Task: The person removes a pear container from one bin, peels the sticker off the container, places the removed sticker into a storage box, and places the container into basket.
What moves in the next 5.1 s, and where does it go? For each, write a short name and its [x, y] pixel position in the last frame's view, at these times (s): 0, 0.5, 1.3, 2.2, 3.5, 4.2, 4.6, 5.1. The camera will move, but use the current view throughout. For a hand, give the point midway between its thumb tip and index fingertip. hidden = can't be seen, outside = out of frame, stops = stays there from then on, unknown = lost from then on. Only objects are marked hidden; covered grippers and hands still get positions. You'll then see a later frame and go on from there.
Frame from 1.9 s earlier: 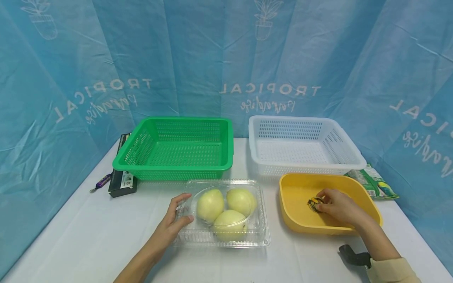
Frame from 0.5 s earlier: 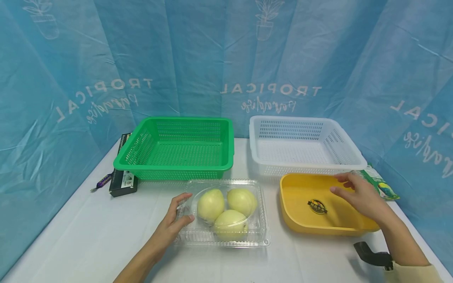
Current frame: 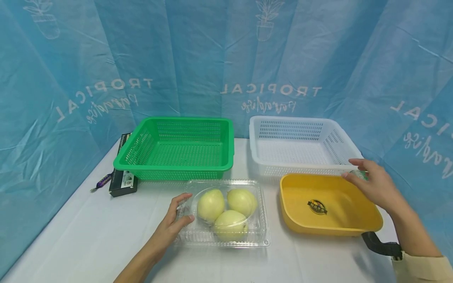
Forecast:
clear plastic container of pears: [224, 213] [224, 213] [224, 213] [224, 213] [227, 213] [229, 208] [238, 194] [251, 173]
right hand: [339, 167] [343, 157] stops

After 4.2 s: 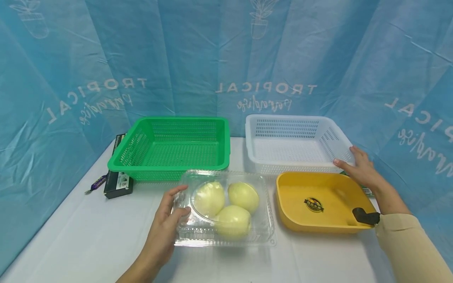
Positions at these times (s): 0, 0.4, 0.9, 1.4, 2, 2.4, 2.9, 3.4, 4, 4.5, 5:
clear plastic container of pears: [225, 208] [234, 194] [247, 173] [260, 154] [269, 136] [276, 129] [281, 132] [285, 142] [287, 146] [288, 147] [291, 148]
left hand: [185, 197] [189, 181] [204, 160] [220, 141] [233, 123] [243, 117] [255, 117] [263, 124] [264, 128] [266, 131] [268, 134]

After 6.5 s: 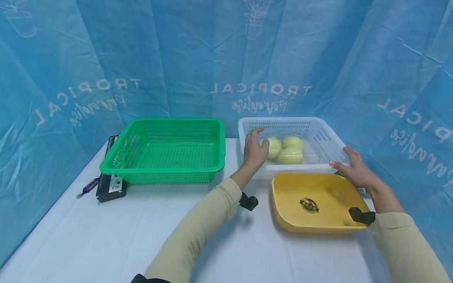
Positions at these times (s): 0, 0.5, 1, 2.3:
left hand: [259, 133] [258, 141] [259, 149] [223, 161]

